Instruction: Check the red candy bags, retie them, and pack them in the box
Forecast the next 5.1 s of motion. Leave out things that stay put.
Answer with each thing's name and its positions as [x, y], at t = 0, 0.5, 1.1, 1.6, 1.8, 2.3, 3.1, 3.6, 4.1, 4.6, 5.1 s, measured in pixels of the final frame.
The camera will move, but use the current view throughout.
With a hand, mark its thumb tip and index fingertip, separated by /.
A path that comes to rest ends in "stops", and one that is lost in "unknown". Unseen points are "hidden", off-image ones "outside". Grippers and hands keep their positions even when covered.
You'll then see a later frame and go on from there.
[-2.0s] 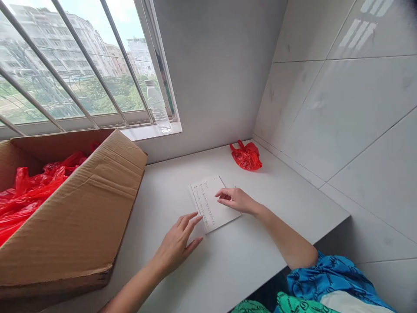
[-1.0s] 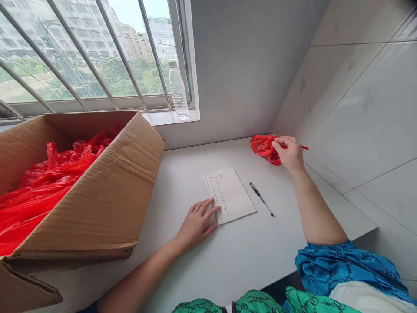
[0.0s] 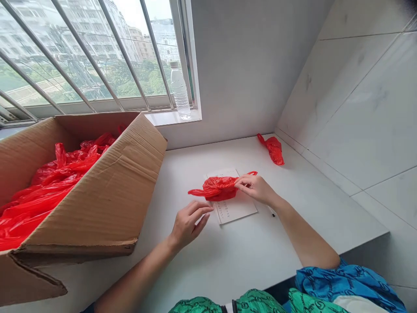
red plastic candy bag: [220, 188] [226, 187] [225, 189] [225, 185] [228, 188] [235, 188] [234, 195] [231, 193] stops
dark red candy packet with gold lettering: hidden hidden hidden hidden hidden hidden [219, 195] [219, 195] [218, 192] [221, 185] [222, 187]
left hand: [206, 215]/[213, 210] [218, 186]/[218, 189] [215, 186]/[217, 184] [205, 176]/[207, 174] [217, 181]/[219, 175] [200, 184]/[202, 188] [215, 199]/[210, 198] [213, 190]/[212, 186] [214, 188]/[213, 189] [211, 179]/[211, 183] [212, 180]/[211, 186]
right hand: [238, 184]/[237, 190] [232, 186]/[230, 188] [242, 184]/[242, 182] [250, 174]/[253, 175] [245, 178]/[248, 177] [270, 174]/[273, 166] [240, 185]/[253, 185] [244, 182]/[241, 178] [240, 176]/[236, 174] [229, 182]/[229, 187] [232, 183]/[233, 188]

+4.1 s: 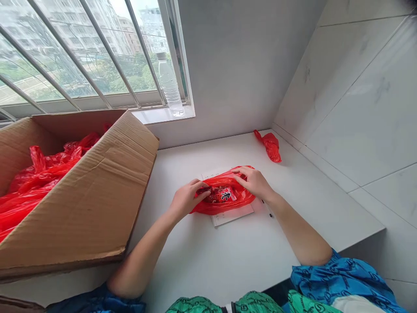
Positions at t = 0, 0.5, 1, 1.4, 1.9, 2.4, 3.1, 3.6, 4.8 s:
dark red candy packet with gold lettering: [212, 195] [213, 190] [214, 191] [206, 184] [213, 188] [215, 189] [212, 184] [218, 187] [219, 196]
left hand: [208, 191]/[207, 191] [203, 183]/[203, 187] [204, 185]/[203, 191] [194, 179]/[194, 187] [200, 182]/[204, 190] [214, 193]/[214, 192] [216, 193]/[215, 184] [216, 194]/[216, 185] [212, 188]/[209, 197]
right hand: [235, 177]/[231, 175] [222, 186]/[222, 191] [225, 187]/[226, 192] [238, 175]/[234, 182] [227, 184]/[231, 194] [220, 197]/[220, 193] [228, 192]/[223, 183] [221, 193]/[216, 189] [227, 184]/[228, 200]

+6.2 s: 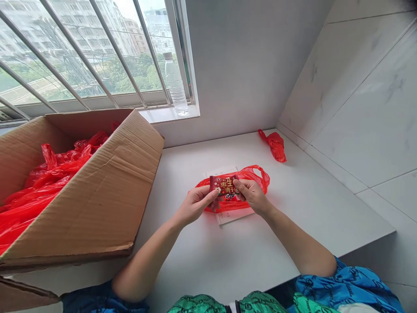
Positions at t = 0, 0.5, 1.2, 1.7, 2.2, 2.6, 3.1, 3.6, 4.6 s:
dark red candy packet with gold lettering: [223, 185] [225, 184] [237, 179] [219, 198] stops
small brown and white candy packet: hidden hidden hidden hidden [230, 184] [232, 179] [233, 177] stops
left hand: [219, 192]/[221, 203] [217, 189]/[218, 201] [210, 189]/[211, 189] [220, 202]/[224, 197] [219, 204]/[223, 201] [219, 203]/[221, 201] [210, 191]/[211, 186] [210, 182]/[215, 188] [216, 196]/[217, 194]
right hand: [235, 181]/[242, 195] [235, 177]/[243, 194] [244, 176]/[256, 188] [239, 182]/[233, 185] [240, 185]/[236, 183] [239, 179]/[235, 175] [232, 193]/[228, 177] [229, 186]/[235, 196] [233, 198]/[234, 189]

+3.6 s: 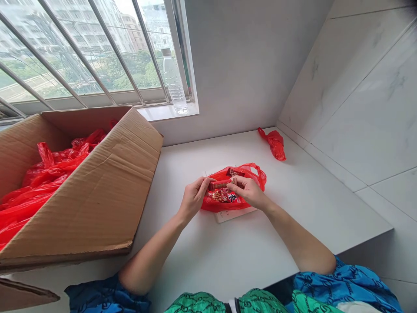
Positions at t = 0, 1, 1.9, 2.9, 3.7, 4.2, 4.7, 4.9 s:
red plastic candy bag: [229, 194] [230, 193] [229, 191] [232, 195] [231, 193] [236, 182] [227, 197] [228, 193]
small brown and white candy packet: [233, 173] [233, 173] [233, 173] [222, 184] [235, 181] hidden hidden hidden
left hand: [209, 180]/[214, 187] [216, 195]/[216, 193] [208, 199]/[217, 197] [220, 191]/[219, 193] [196, 192]/[187, 199] [186, 150]/[185, 146] [214, 152]/[233, 160] [225, 173]/[224, 158]
right hand: [228, 185]/[234, 194] [233, 197]/[233, 188] [229, 191]/[228, 188] [227, 185]/[225, 188] [261, 167]/[266, 165] [293, 124]/[275, 129] unknown

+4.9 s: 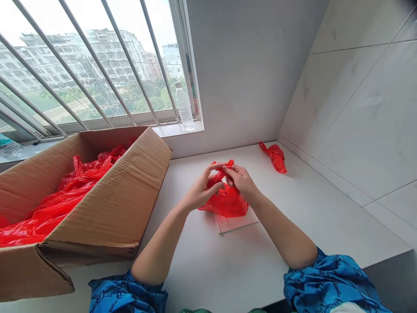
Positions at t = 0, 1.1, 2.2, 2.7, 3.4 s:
red plastic candy bag: [225, 199] [219, 199] [225, 213] [225, 207] [224, 207]
left hand: [223, 181]/[223, 168] [194, 178]/[198, 177] [221, 199]/[220, 187] [221, 195]/[222, 188] [221, 195]/[222, 189]
right hand: [223, 167]/[217, 169] [245, 205]/[254, 211] [220, 203]/[217, 187] stops

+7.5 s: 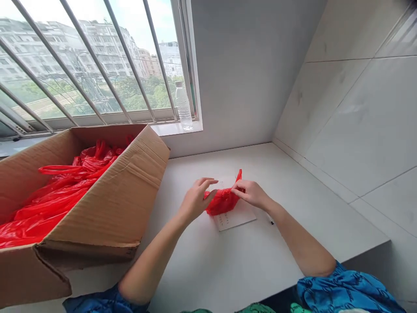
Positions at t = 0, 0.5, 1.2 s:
left hand: [215, 190]/[218, 185] [212, 189]/[215, 187] [225, 199]/[227, 201]
right hand: [234, 188]/[235, 194] [239, 187]/[237, 191] [234, 203]/[234, 202]

